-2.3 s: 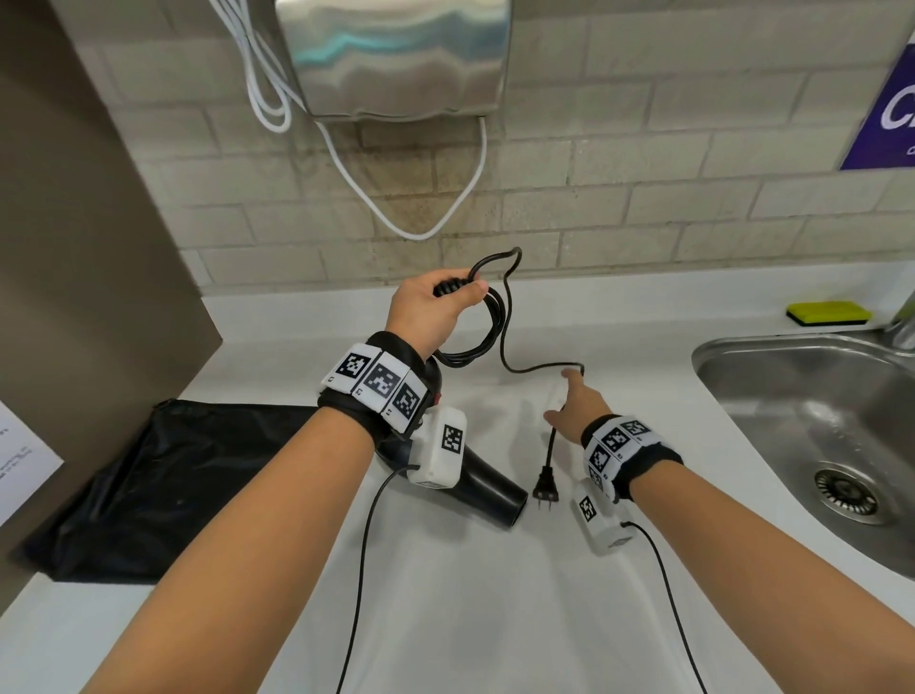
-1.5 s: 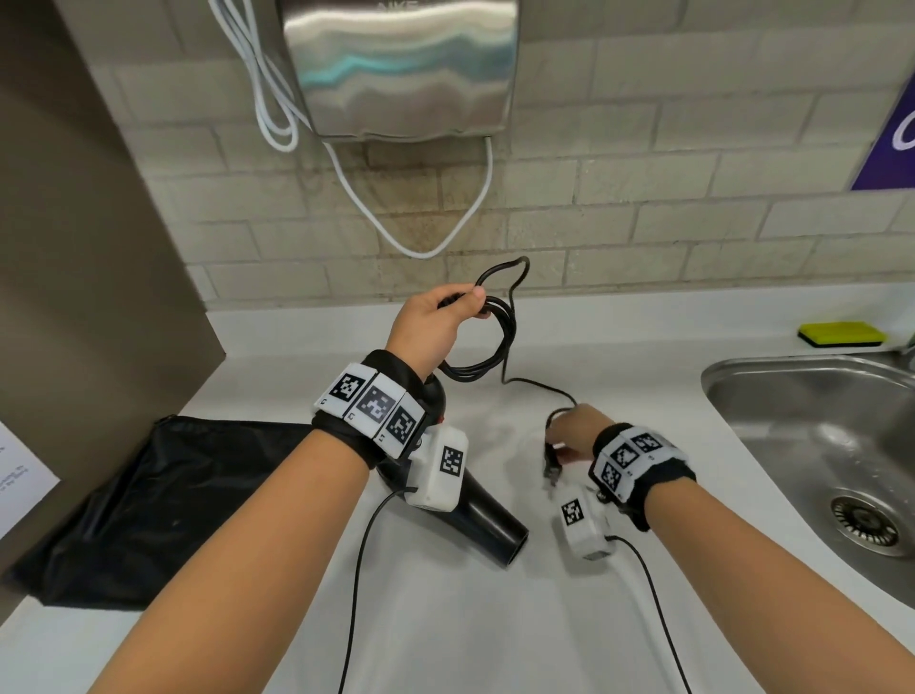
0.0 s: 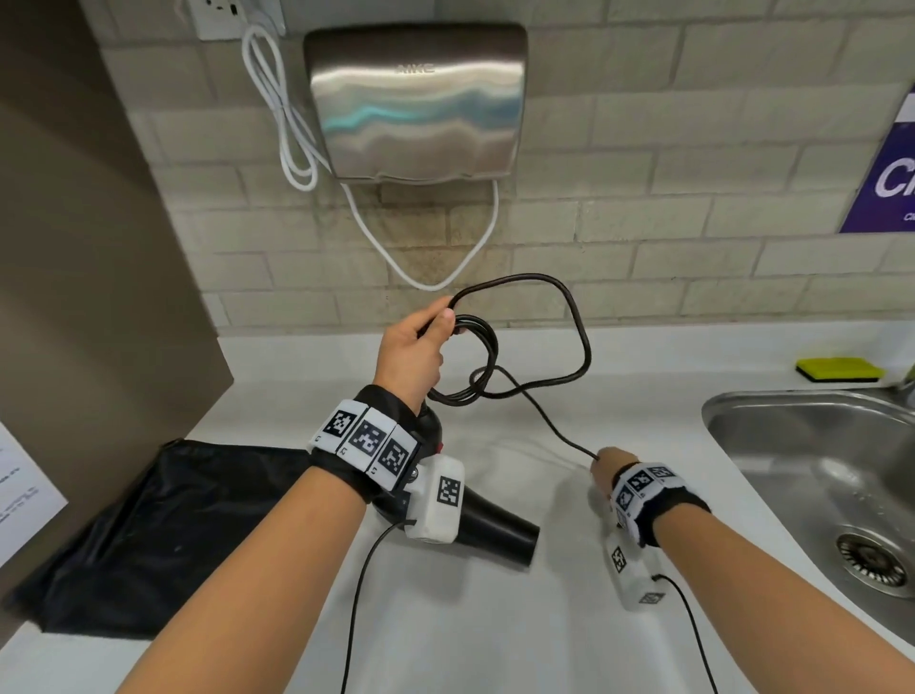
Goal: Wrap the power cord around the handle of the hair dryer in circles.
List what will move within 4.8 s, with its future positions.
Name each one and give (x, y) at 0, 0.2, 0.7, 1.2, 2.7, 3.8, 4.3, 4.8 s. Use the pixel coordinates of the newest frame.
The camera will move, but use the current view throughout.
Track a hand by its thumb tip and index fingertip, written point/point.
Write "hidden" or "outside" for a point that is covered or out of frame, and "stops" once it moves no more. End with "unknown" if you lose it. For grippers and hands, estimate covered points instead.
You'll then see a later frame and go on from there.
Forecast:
left hand: (443, 311)/(449, 292) (460, 314)/(464, 289) (454, 315)/(464, 301) (449, 319)/(460, 306) (460, 317)/(473, 320) (478, 355)/(472, 350) (487, 349)/(497, 341) (498, 355)/(506, 344)
right hand: (599, 466)/(600, 469) (540, 425)/(541, 399) (460, 420)/(443, 390) (563, 383)/(552, 383) (490, 336)/(482, 334) (510, 338)/(505, 352) (514, 330)/(518, 307) (533, 547)/(549, 532)

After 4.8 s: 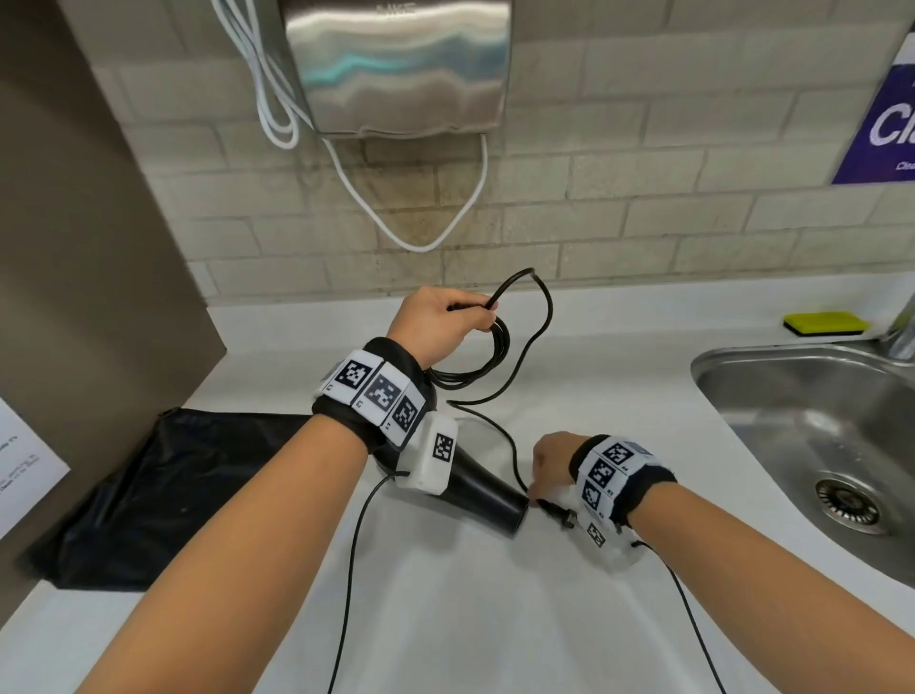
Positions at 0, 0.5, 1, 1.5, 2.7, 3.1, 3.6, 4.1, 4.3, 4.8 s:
left hand: (489, 310)/(497, 299) (477, 298)/(483, 293) (468, 287)/(479, 289) (465, 293)/(474, 280) (454, 271)/(455, 258) (452, 276)/(467, 275) (472, 278)/(479, 279) (464, 276)/(470, 263) (466, 276)/(475, 270) (476, 282)/(493, 280)
right hand: (526, 497)/(542, 482) (519, 438)/(517, 440) (480, 354)/(488, 336) (477, 324)/(469, 296) (515, 363)/(479, 326) (537, 362)/(530, 365) (530, 264)/(509, 261) (495, 316)/(489, 269) (495, 299)/(488, 289) (462, 332)/(498, 308)

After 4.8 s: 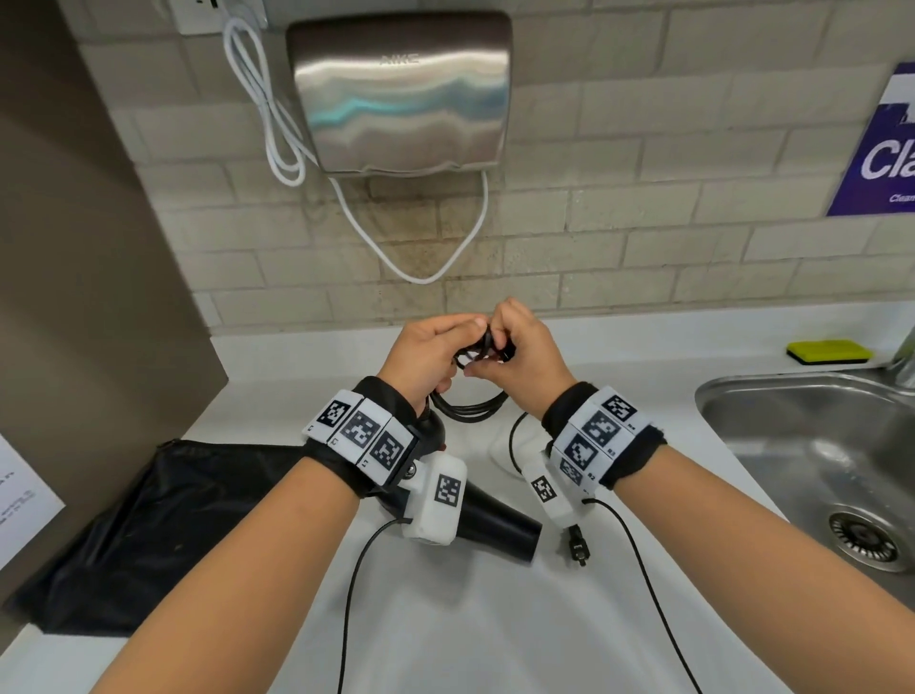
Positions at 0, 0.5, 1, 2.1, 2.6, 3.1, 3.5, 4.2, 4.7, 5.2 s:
left hand: (477, 318)/(494, 316) (487, 330)/(486, 320) (499, 330)/(492, 325) (516, 329)/(514, 318) (518, 330)/(517, 323) (505, 309)/(508, 307) (502, 311)/(506, 305) (480, 297)/(484, 285) (463, 295)/(464, 280) (466, 298)/(473, 285)
right hand: (464, 367)/(499, 345) (483, 360)/(489, 374) (508, 309)/(501, 318) (571, 440)/(584, 450) (585, 538)/(596, 526) (551, 426)/(551, 428) (523, 336)/(536, 335) (500, 348)/(497, 345) (557, 414)/(550, 408) (485, 374)/(469, 371)

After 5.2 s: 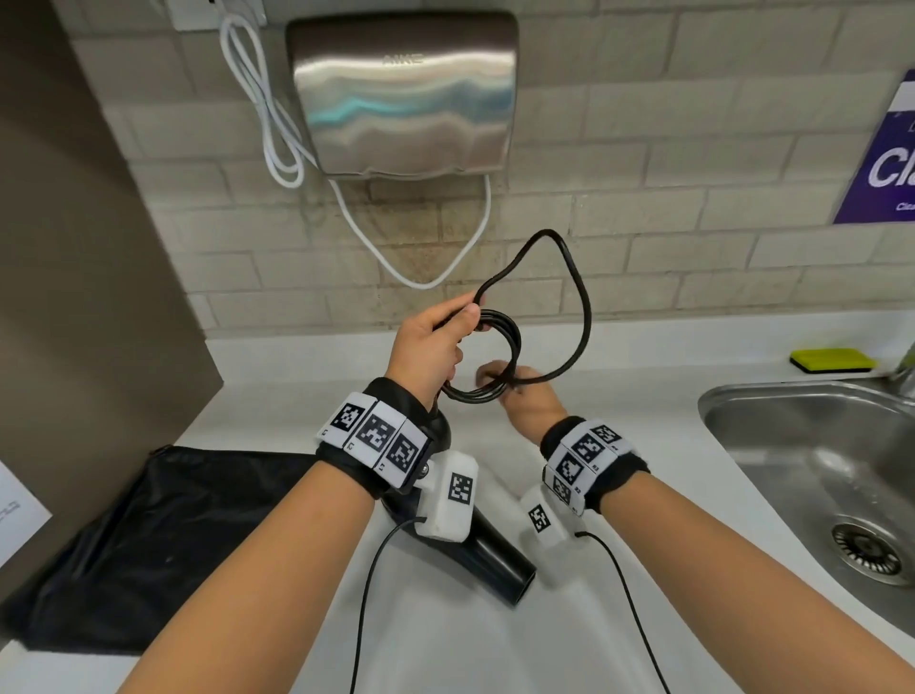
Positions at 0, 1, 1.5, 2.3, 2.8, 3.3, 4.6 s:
black hair dryer with power cord: (469, 534) (461, 544) (467, 538) (467, 536) (454, 538) (446, 531) (453, 537)
left hand: (470, 307)/(477, 293) (473, 311)/(477, 301) (471, 307)/(480, 301) (485, 324)/(490, 318) (474, 330)/(478, 323) (492, 343)/(500, 323) (506, 330)/(503, 318)
right hand: (487, 383)/(471, 381) (493, 296)/(485, 298) (486, 349)/(503, 346) (470, 352)/(458, 316) (504, 351)/(492, 379) (507, 302)/(499, 318) (586, 549)/(594, 548)

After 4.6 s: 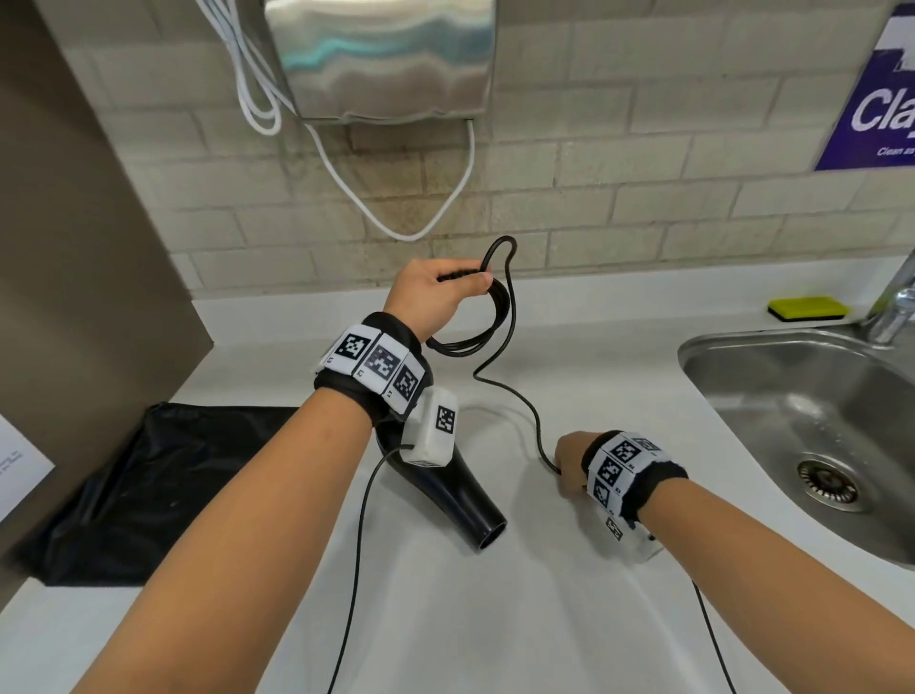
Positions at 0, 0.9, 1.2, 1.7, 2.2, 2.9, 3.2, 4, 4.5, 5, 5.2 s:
black hair dryer with power cord: (442, 472) (454, 461) (456, 460) (457, 462) (446, 454) (446, 459) stops
left hand: (488, 272)/(486, 262) (477, 260)/(486, 239) (474, 256)/(482, 250) (464, 247)/(464, 241) (439, 249)/(454, 237) (435, 243)/(445, 223) (434, 242)/(450, 238) (477, 249)/(480, 259) (471, 279)/(466, 270) (488, 281)/(491, 265) (474, 264)/(479, 258)
right hand: (568, 483)/(575, 482) (484, 280)/(499, 255) (486, 295)/(484, 276) (564, 409)/(566, 410) (526, 270)/(503, 264) (456, 292)/(455, 280) (466, 270)/(466, 223) (454, 299)/(486, 286) (467, 306)/(477, 324) (495, 245)/(487, 262) (496, 247)/(485, 254)

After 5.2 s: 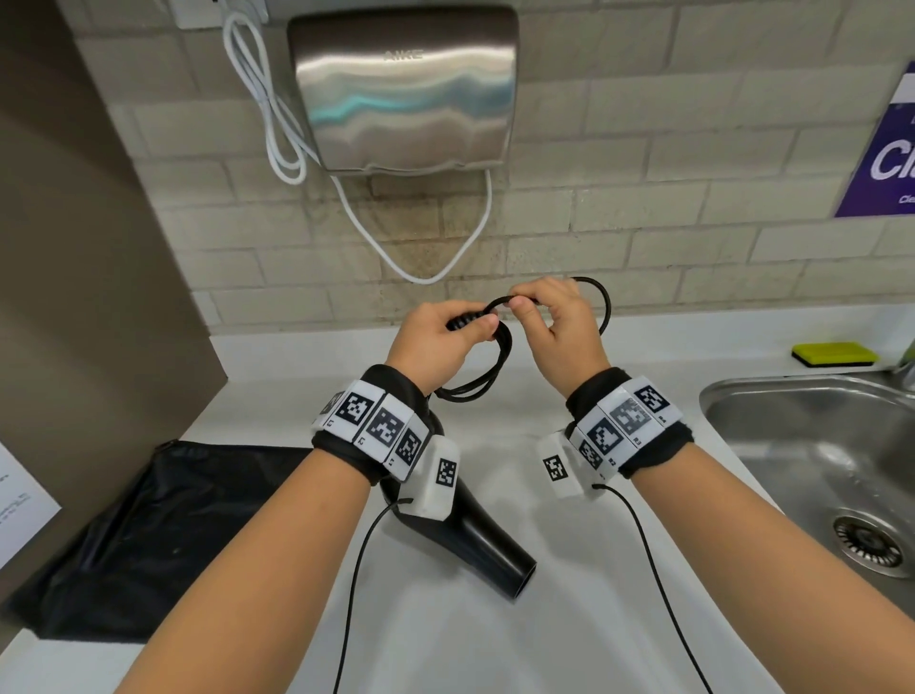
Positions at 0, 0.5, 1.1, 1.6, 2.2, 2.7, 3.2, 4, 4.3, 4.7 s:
left hand: (492, 314)/(497, 307) (506, 324)/(511, 309) (493, 308)/(493, 300) (489, 302)/(493, 295) (482, 295)/(490, 287) (483, 304)/(489, 297) (445, 291)/(461, 279) (446, 288)/(453, 295) (443, 293)/(453, 298) (473, 295)/(473, 306)
right hand: (514, 297)/(503, 303) (577, 380)/(577, 333) (553, 413)/(571, 394) (547, 420)/(541, 411) (486, 333)/(503, 325) (485, 341)/(481, 305) (582, 447)/(580, 439) (476, 322)/(477, 298) (466, 343)/(481, 336) (466, 346)/(488, 326)

